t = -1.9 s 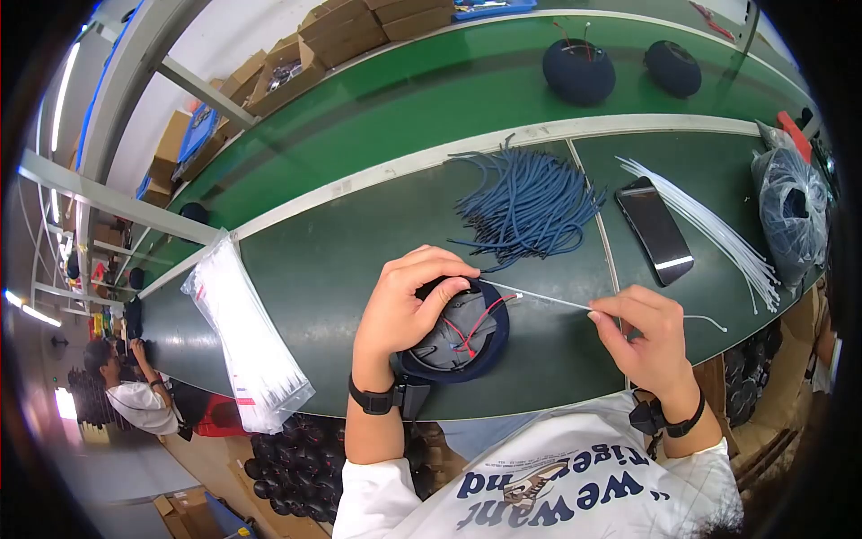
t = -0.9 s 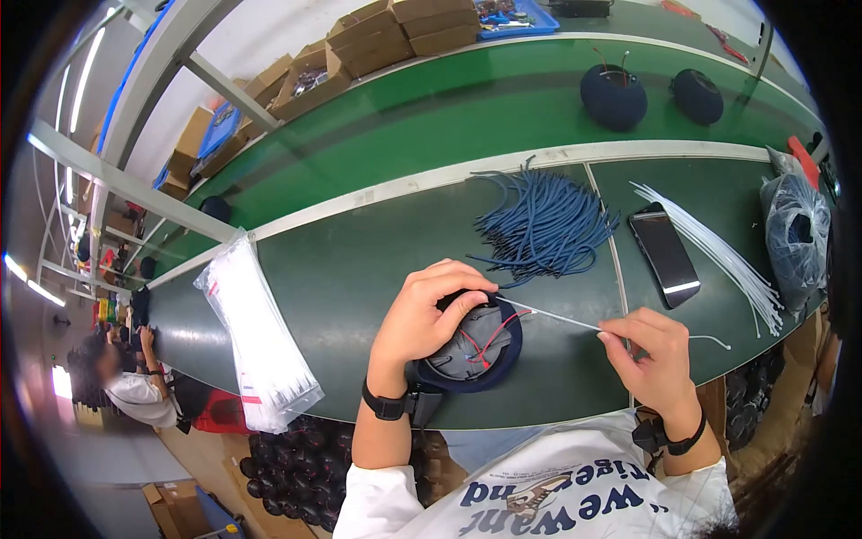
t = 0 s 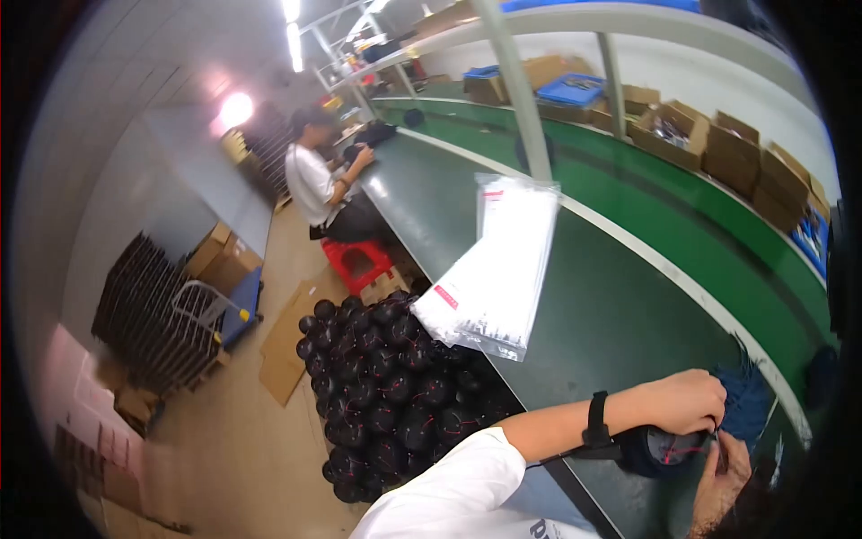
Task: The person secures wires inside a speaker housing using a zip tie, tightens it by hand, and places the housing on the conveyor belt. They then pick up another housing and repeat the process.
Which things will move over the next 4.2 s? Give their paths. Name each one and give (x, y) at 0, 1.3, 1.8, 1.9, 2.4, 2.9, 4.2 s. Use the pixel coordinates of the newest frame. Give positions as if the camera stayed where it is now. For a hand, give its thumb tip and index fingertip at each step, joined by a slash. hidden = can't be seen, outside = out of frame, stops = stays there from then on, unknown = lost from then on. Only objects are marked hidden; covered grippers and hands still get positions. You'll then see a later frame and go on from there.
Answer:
navy fabric-covered round speaker housing: (663, 445) (677, 442) (679, 443) (679, 445) (682, 449) (682, 450) (692, 442)
white zip tie: (715, 435) (713, 428) (713, 434) (712, 431) (714, 432) (714, 433) (705, 468)
left hand: (704, 432)/(706, 427) (704, 420)/(712, 416) (702, 422)/(711, 418) (702, 424)/(711, 419) (703, 427)/(712, 420) (701, 428)/(711, 422) (693, 474)/(700, 473)
right hand: (718, 445)/(722, 439) (717, 438)/(718, 439) (713, 444)/(717, 444) (712, 444)/(717, 442) (717, 444)/(716, 445) (719, 440)/(718, 443) (708, 477)/(707, 467)

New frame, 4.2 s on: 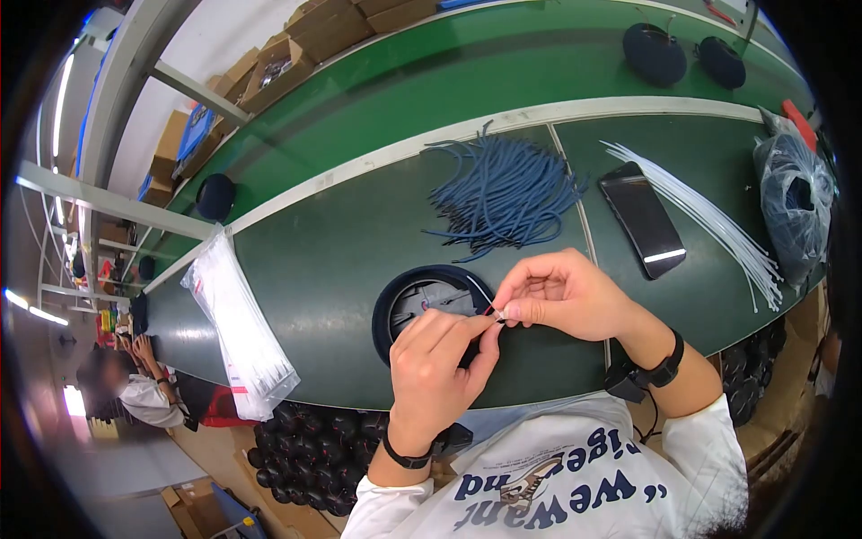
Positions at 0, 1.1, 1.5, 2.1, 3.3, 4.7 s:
navy fabric-covered round speaker housing: (431, 317) (438, 311) hidden hidden hidden (439, 297)
white zip tie: (493, 310) (506, 296) hidden hidden hidden (481, 338)
left hand: (488, 327)/(489, 323) (496, 340)/(485, 331) (499, 351)/(497, 325) (553, 315)/(544, 239) (490, 339)/(449, 203) (482, 348)/(474, 335)
right hand: (508, 314)/(496, 305) (533, 282)/(550, 277) (510, 325)/(509, 319) (512, 266)/(504, 264) (489, 326)/(478, 229) (507, 332)/(503, 314)

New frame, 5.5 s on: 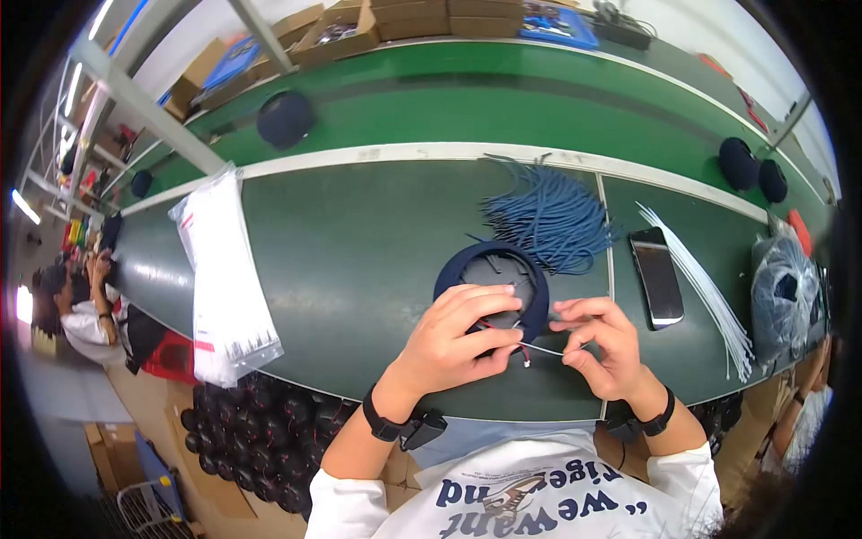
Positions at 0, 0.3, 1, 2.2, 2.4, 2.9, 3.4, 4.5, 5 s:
navy fabric-covered round speaker housing: (490, 296) (496, 300) (494, 298) (499, 297) (500, 297) (501, 293) (506, 289) stops
white zip tie: (529, 346) (519, 344) (519, 344) (519, 344) (519, 344) (519, 344) (519, 344) (526, 334) (538, 328)
left hand: (500, 341)/(512, 334) (504, 357)/(502, 320) (497, 365)/(491, 275) (494, 363)/(473, 242) (499, 362)/(471, 242) (495, 359)/(470, 237) (510, 374)/(506, 274) (520, 338)/(527, 305) (513, 334)/(522, 324)
right hand: (558, 352)/(565, 350) (596, 341)/(585, 340) (522, 321)/(512, 259) (522, 368)/(525, 249) (525, 363)/(534, 241) (525, 351)/(533, 243) (541, 363)/(552, 339) (556, 336)/(565, 326) (562, 335)/(571, 328)

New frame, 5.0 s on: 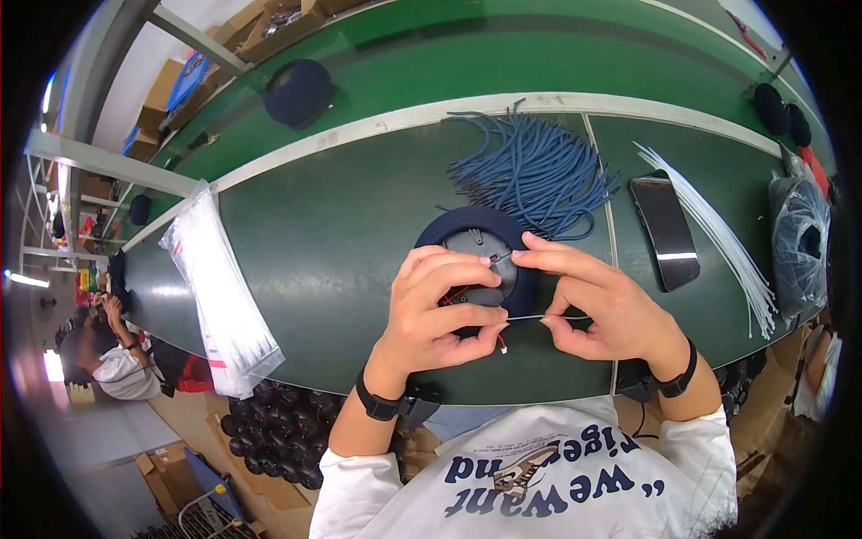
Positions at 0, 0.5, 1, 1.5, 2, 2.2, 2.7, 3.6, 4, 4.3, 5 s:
navy fabric-covered round speaker housing: (474, 269) (496, 313) (515, 327) (515, 324) (517, 321) (516, 322) (519, 321) (519, 323) (513, 322) stops
white zip tie: (519, 318) (558, 301) (566, 303) (567, 301) (562, 302) (549, 300) (518, 297) (556, 306) (560, 312) hidden hidden
left hand: (495, 323)/(500, 315) (506, 379)/(470, 281) (542, 379)/(495, 287) (542, 380)/(486, 289) (540, 384)/(490, 291) (540, 384)/(490, 291) (540, 382)/(489, 290) (534, 389)/(497, 288) (519, 394)/(497, 276) (472, 383)/(444, 290) (581, 333)/(567, 343)
right hand: (551, 320)/(559, 314) (578, 293)/(584, 274) (575, 271)/(576, 256) (600, 307)/(591, 294) (585, 298)/(577, 283) (569, 300)/(555, 283) (577, 337)/(564, 317) (573, 327)/(559, 323) (578, 327)/(561, 320) (558, 220)/(553, 212) (718, 119)/(695, 83)

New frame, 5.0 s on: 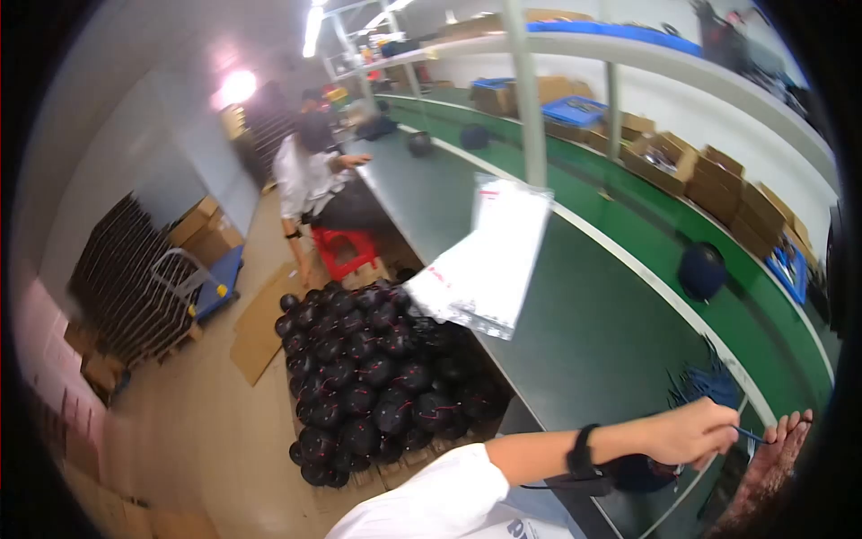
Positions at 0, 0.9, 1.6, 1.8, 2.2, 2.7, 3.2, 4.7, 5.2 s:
navy fabric-covered round speaker housing: (638, 465) (638, 465) (638, 465) (638, 465) (643, 454) (649, 452) (652, 445) (659, 432) (666, 441)
short blue cord: (749, 434) (693, 432) (680, 437) (679, 439) (693, 486) (673, 500) (660, 492) (663, 470) (664, 459)
left hand: (728, 436)/(713, 446) (674, 415)/(691, 409) (676, 441)/(678, 429) (674, 444)/(675, 431) (618, 487)/(668, 422) (629, 483)/(670, 435) (639, 475)/(673, 434) (639, 472)/(676, 413) (645, 476)/(700, 412)
right hand: (795, 427)/(800, 406) (721, 438)/(730, 430) (682, 449)/(691, 433) (681, 451)/(690, 434) (685, 467)/(692, 455) (666, 485)/(673, 472) (656, 477)/(660, 468) (666, 473)/(673, 456) (682, 461)/(688, 448)

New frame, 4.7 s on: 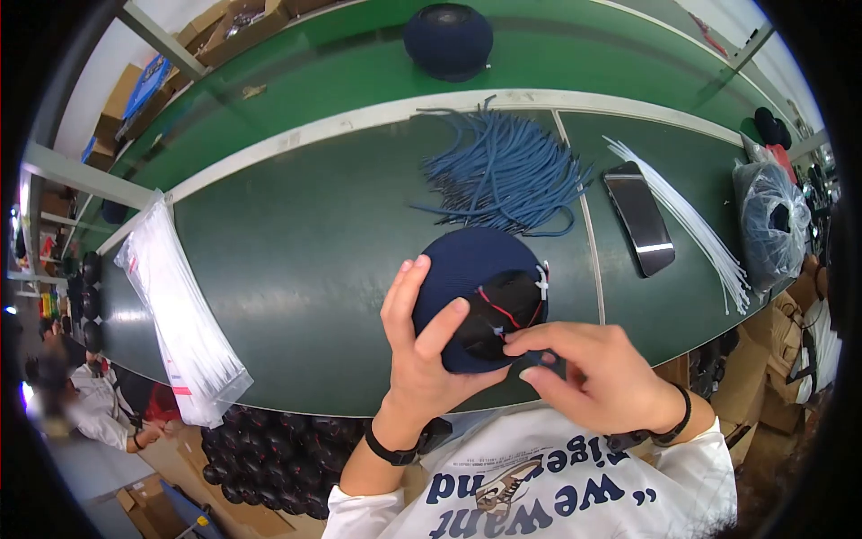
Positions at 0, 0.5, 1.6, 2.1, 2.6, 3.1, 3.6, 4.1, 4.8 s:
navy fabric-covered round speaker housing: (478, 299) (505, 313) (493, 320) (494, 324) (505, 323) (631, 57) (654, 53) stops
white zip tie: (543, 280) (540, 300) hidden (549, 303) hidden hidden hidden hidden hidden
short blue cord: (536, 358) (522, 344) (522, 344) (522, 344) (522, 344) hidden hidden hidden hidden
navy fabric-covered round speaker housing: (448, 40) (448, 40) (448, 40) (448, 40) (448, 40) (448, 40) (527, 43) (448, 43) (447, 298)
white zip tie: hidden hidden hidden hidden hidden hidden hidden (705, 135) (521, 319)
left hand: (511, 355)/(462, 298) (521, 378)/(505, 243) (465, 286)/(482, 271) (478, 361)/(444, 268) (503, 385)/(477, 244) (527, 80)/(483, 13) (561, 60)/outside outside (369, 282)/(376, 263)
right hand: (543, 363)/(530, 339) (553, 305)/(543, 293) (526, 301)/(516, 276) (568, 261)/(546, 245) (525, 288)/(499, 223) (646, 48)/(629, 55) (665, 189)/(667, 183) (717, 165)/(717, 167) (484, 368)/(506, 267)

